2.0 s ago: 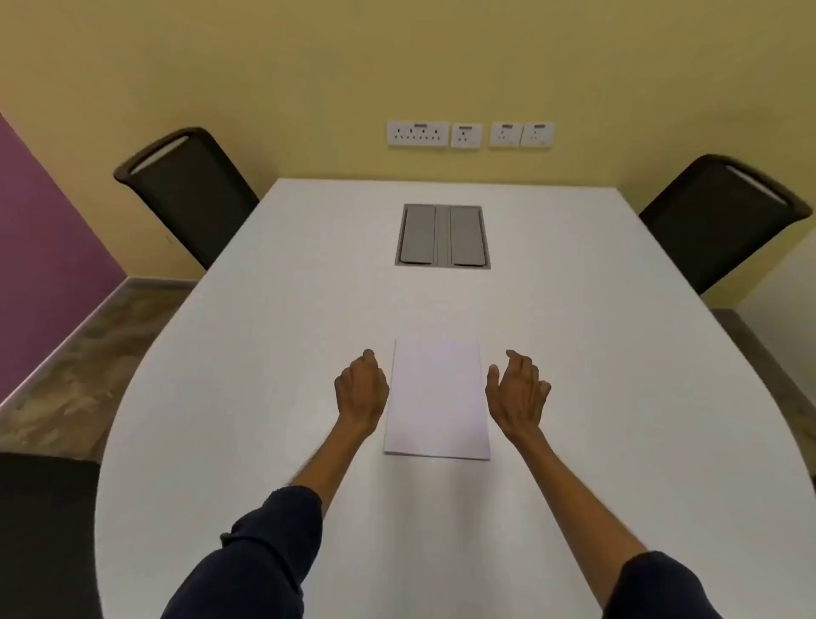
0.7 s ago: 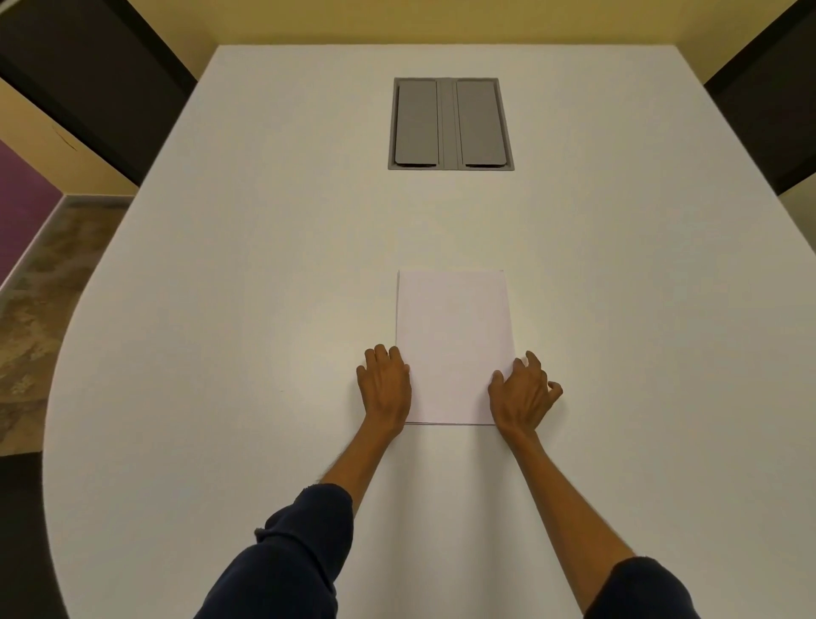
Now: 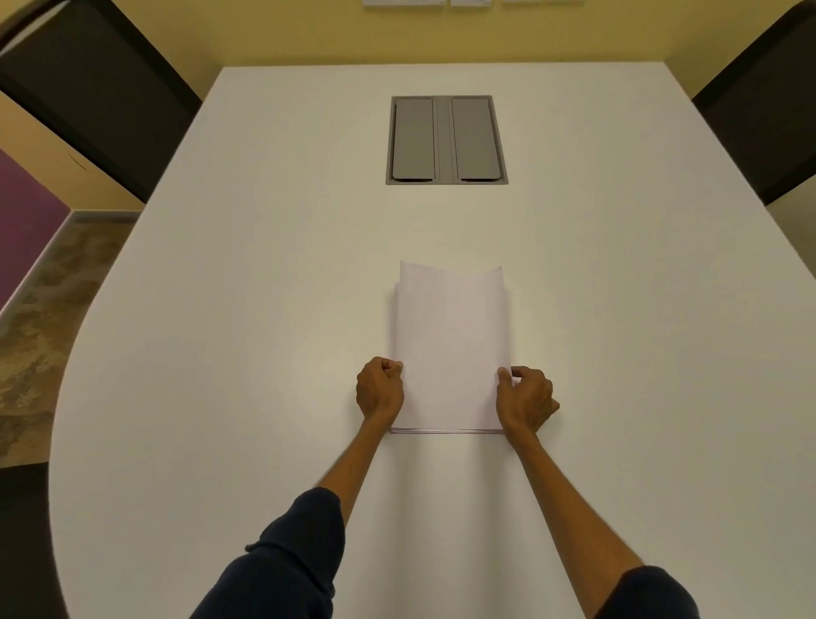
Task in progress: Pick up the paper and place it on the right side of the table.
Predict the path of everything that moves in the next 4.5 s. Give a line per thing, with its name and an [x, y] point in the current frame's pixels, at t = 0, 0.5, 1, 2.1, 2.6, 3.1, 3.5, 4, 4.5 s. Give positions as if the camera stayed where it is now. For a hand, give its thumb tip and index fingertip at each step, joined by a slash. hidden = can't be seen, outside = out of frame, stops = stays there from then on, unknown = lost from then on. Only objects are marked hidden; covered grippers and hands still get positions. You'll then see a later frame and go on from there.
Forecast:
white paper sheet: [450, 347] [461, 316] [502, 289] hidden hidden hidden hidden outside outside
left hand: [394, 362]/[393, 373] [387, 345]/[387, 351] [372, 353]/[371, 352] unknown
right hand: [508, 371]/[512, 373] [525, 352]/[526, 355] [611, 361]/[603, 357] unknown

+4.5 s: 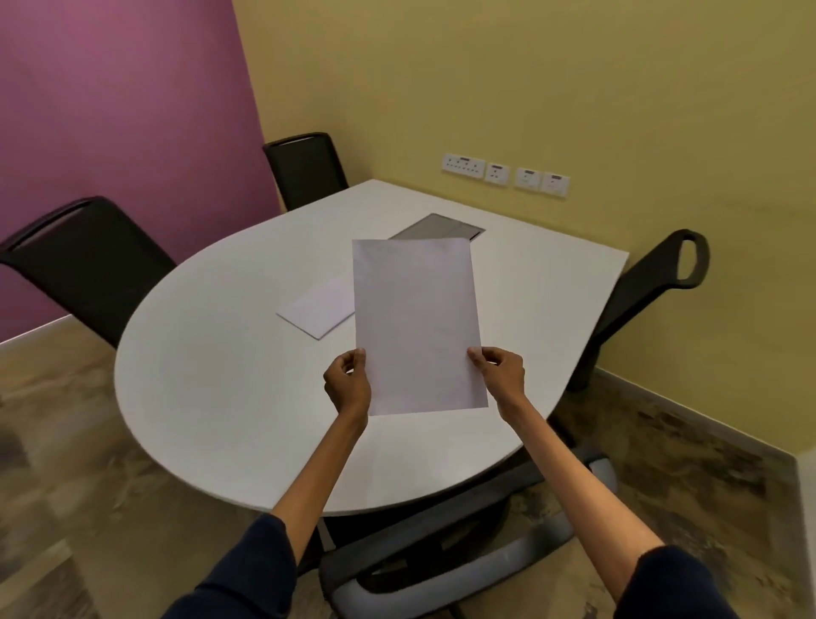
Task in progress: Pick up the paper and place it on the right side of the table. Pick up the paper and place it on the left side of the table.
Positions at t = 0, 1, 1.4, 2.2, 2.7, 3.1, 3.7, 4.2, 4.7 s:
white paper sheet: [418, 325] [402, 411] [400, 421] [399, 408] stops
left hand: [358, 351]/[360, 355] [367, 417]/[366, 426] [367, 431]/[364, 441] [370, 391]/[347, 384] [359, 354]/[325, 340] [278, 358]/[230, 349] outside outside outside
right hand: [470, 350]/[469, 354] [443, 404]/[458, 405] [439, 411]/[448, 416] [433, 383]/[444, 380] [409, 339]/[417, 322] [341, 334]/[350, 313] [89, 426]/[121, 389] outside/[18, 380] [54, 309]/[84, 297]

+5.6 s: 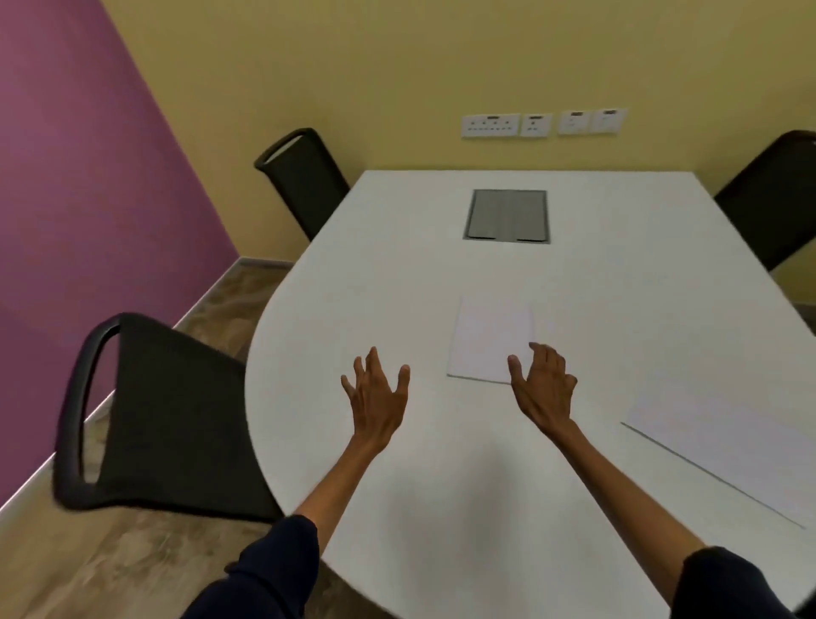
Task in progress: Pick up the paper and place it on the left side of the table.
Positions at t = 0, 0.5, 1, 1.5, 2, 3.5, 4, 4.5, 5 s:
white paper sheet: [491, 338] [491, 338] [491, 338] [491, 338] [494, 338] [566, 244] [802, 256] outside outside
left hand: [403, 368]/[369, 351] [450, 348]/[427, 332] [467, 354]/[441, 337] [469, 349]/[453, 341] [468, 350]/[456, 342] [506, 258]/[509, 262] [684, 266]/[687, 276] outside outside
right hand: [517, 358]/[533, 348] [534, 347]/[543, 338] [522, 358]/[541, 351] [520, 359]/[536, 352] [519, 358]/[530, 355] [603, 284]/[606, 287] outside outside unknown

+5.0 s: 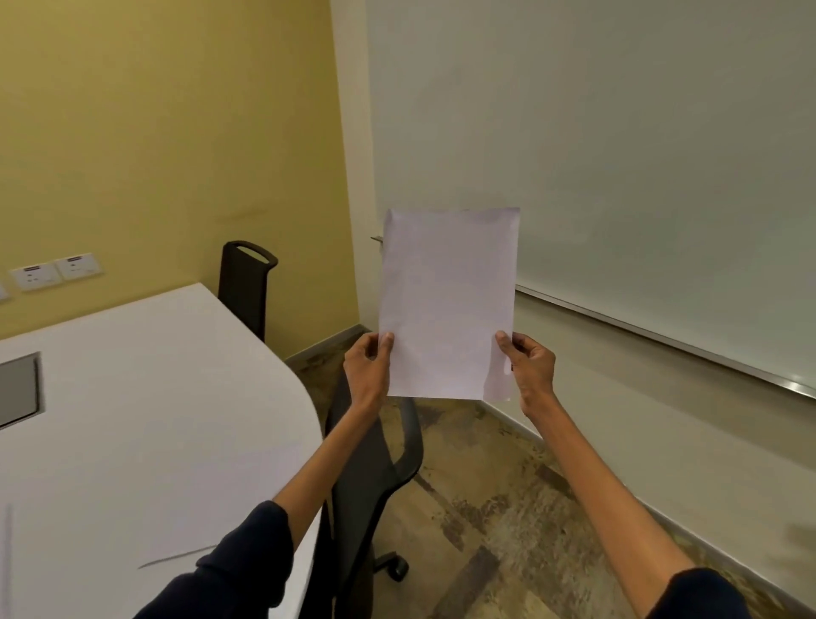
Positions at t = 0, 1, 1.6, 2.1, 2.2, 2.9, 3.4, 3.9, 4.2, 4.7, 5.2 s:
white paper sheet: [449, 304] [409, 226] [328, 220] [262, 220] [251, 221] [183, 243] [169, 291] [180, 324] [182, 329] [180, 335] [180, 338]
left hand: [391, 335]/[394, 342] [387, 246]/[389, 252] [316, 237]/[317, 243] [256, 233]/[257, 240] [248, 234]/[248, 241] [200, 250]/[201, 253] [186, 292]/[188, 298] [202, 321]/[209, 323] [204, 327]/[207, 329] [200, 328]/[192, 333] [199, 328]/[188, 338]
right hand: [499, 336]/[498, 336] [438, 235]/[438, 239] [354, 223]/[356, 229] [289, 219]/[291, 222] [277, 220]/[279, 222] [202, 233]/[200, 238] [183, 274]/[189, 276] [183, 307]/[185, 300] [184, 313]/[185, 302] [184, 315]/[181, 318] [183, 317]/[168, 322]

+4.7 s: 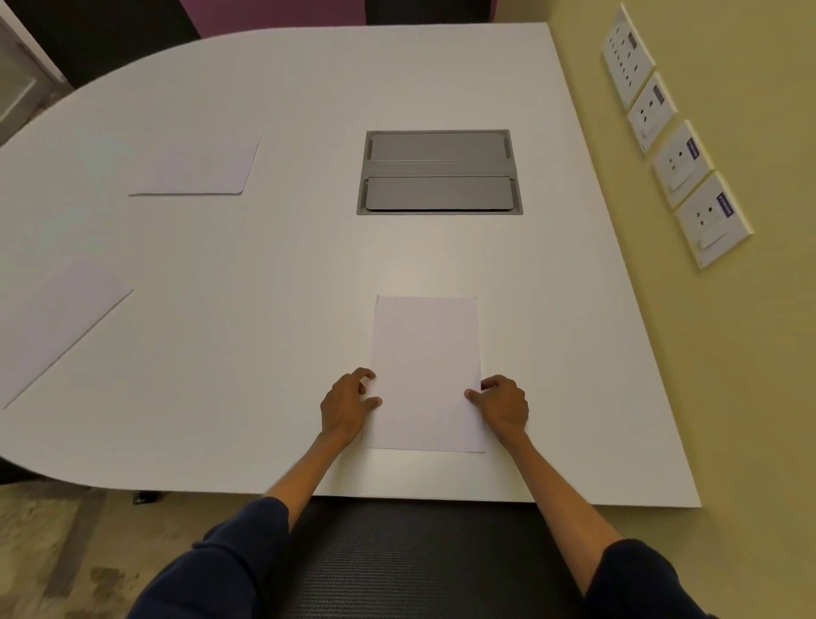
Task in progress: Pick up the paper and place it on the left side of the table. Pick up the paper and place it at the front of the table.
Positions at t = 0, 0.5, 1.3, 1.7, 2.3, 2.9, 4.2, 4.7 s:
left hand: [379, 400]/[373, 380] [379, 397]/[371, 372] [374, 428]/[375, 354] [375, 428]/[374, 354] [386, 403]/[365, 339] [177, 399]/[119, 358] outside outside
right hand: [468, 392]/[481, 389] [467, 390]/[477, 363] [459, 414]/[471, 350] [460, 412]/[469, 349] [453, 390]/[471, 345] [283, 331]/[300, 293] outside outside

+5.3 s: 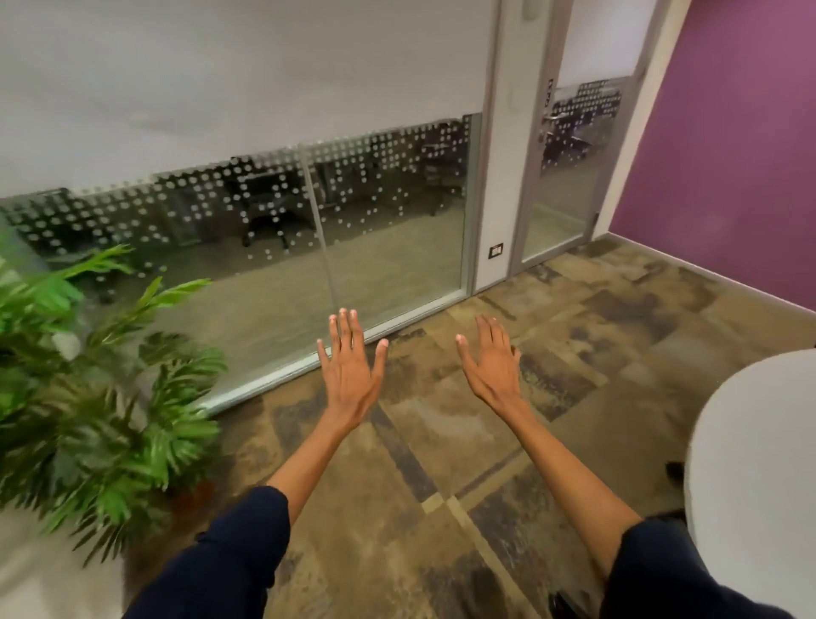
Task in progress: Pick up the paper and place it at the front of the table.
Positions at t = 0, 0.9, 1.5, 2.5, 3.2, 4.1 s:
left hand: [381, 342]/[350, 312] [603, 218]/[591, 203] [798, 247]/[803, 238] outside outside outside
right hand: [462, 335]/[480, 316] [654, 237]/[672, 238] outside outside outside outside

